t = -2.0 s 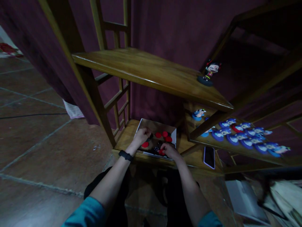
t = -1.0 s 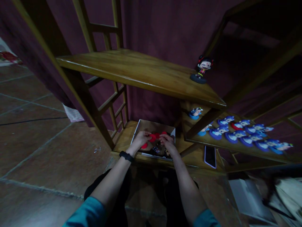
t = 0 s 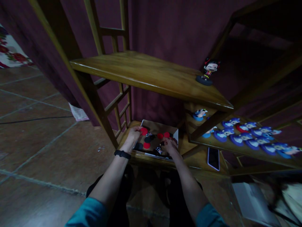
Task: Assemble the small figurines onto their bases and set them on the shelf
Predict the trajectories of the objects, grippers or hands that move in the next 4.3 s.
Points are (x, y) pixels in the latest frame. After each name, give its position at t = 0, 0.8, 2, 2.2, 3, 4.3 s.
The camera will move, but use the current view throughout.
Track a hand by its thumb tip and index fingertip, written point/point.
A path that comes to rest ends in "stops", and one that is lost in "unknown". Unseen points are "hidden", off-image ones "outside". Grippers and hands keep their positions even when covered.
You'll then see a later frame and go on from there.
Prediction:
round red base: (144, 131) (149, 134) (152, 133) (152, 133) (153, 134) (152, 138)
small red figurine with black hair: (162, 143) (160, 143) (156, 137) stops
left hand: (143, 133)/(145, 130) (149, 134)/(148, 131) (154, 137)/(156, 136) (154, 137)/(157, 135) (155, 136)/(156, 134) (152, 137)/(151, 135)
right hand: (166, 143)/(162, 142) (161, 145)/(159, 142) (159, 136)/(157, 136) (159, 136)/(157, 136) (158, 137)/(157, 134) (160, 139)/(162, 133)

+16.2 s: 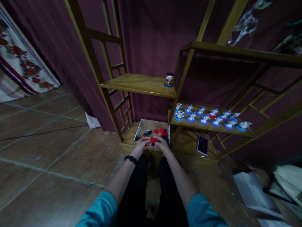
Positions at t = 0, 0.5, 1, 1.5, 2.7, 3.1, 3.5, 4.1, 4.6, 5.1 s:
left hand: (151, 140)/(150, 139) (150, 139)/(151, 140) (151, 139)/(150, 139) (152, 142)/(152, 140) (153, 143)/(151, 139) (154, 143)/(152, 139) (155, 144)/(152, 138) stops

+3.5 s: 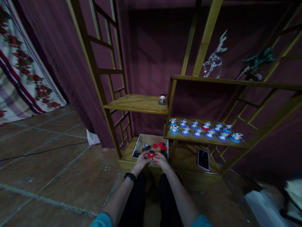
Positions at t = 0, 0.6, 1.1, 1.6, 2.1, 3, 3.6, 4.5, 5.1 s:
small red figurine with black hair: (151, 154) (151, 154) (152, 155) (152, 157) (153, 157) (153, 158) (156, 159) (155, 159) (153, 155)
left hand: (153, 159)/(150, 153) (154, 160)/(150, 155) (155, 160)/(150, 155) (154, 161)/(153, 156) (153, 161)/(154, 154) (152, 162)/(153, 156) (152, 161)/(156, 158) (153, 162)/(156, 156) (154, 161)/(154, 155)

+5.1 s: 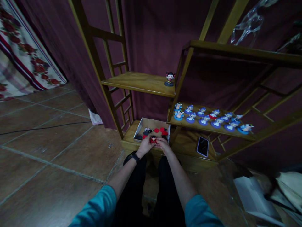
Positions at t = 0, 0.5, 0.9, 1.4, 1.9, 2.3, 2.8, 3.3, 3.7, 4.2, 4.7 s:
left hand: (155, 144)/(154, 138) (154, 142)/(153, 134) (154, 140)/(152, 134) (153, 138)/(153, 136) (153, 138)/(154, 136) (154, 140)/(155, 136) (156, 143)/(157, 139) (155, 139)/(154, 141) (153, 138)/(153, 141) (153, 139)/(152, 140) (157, 144)/(155, 138)

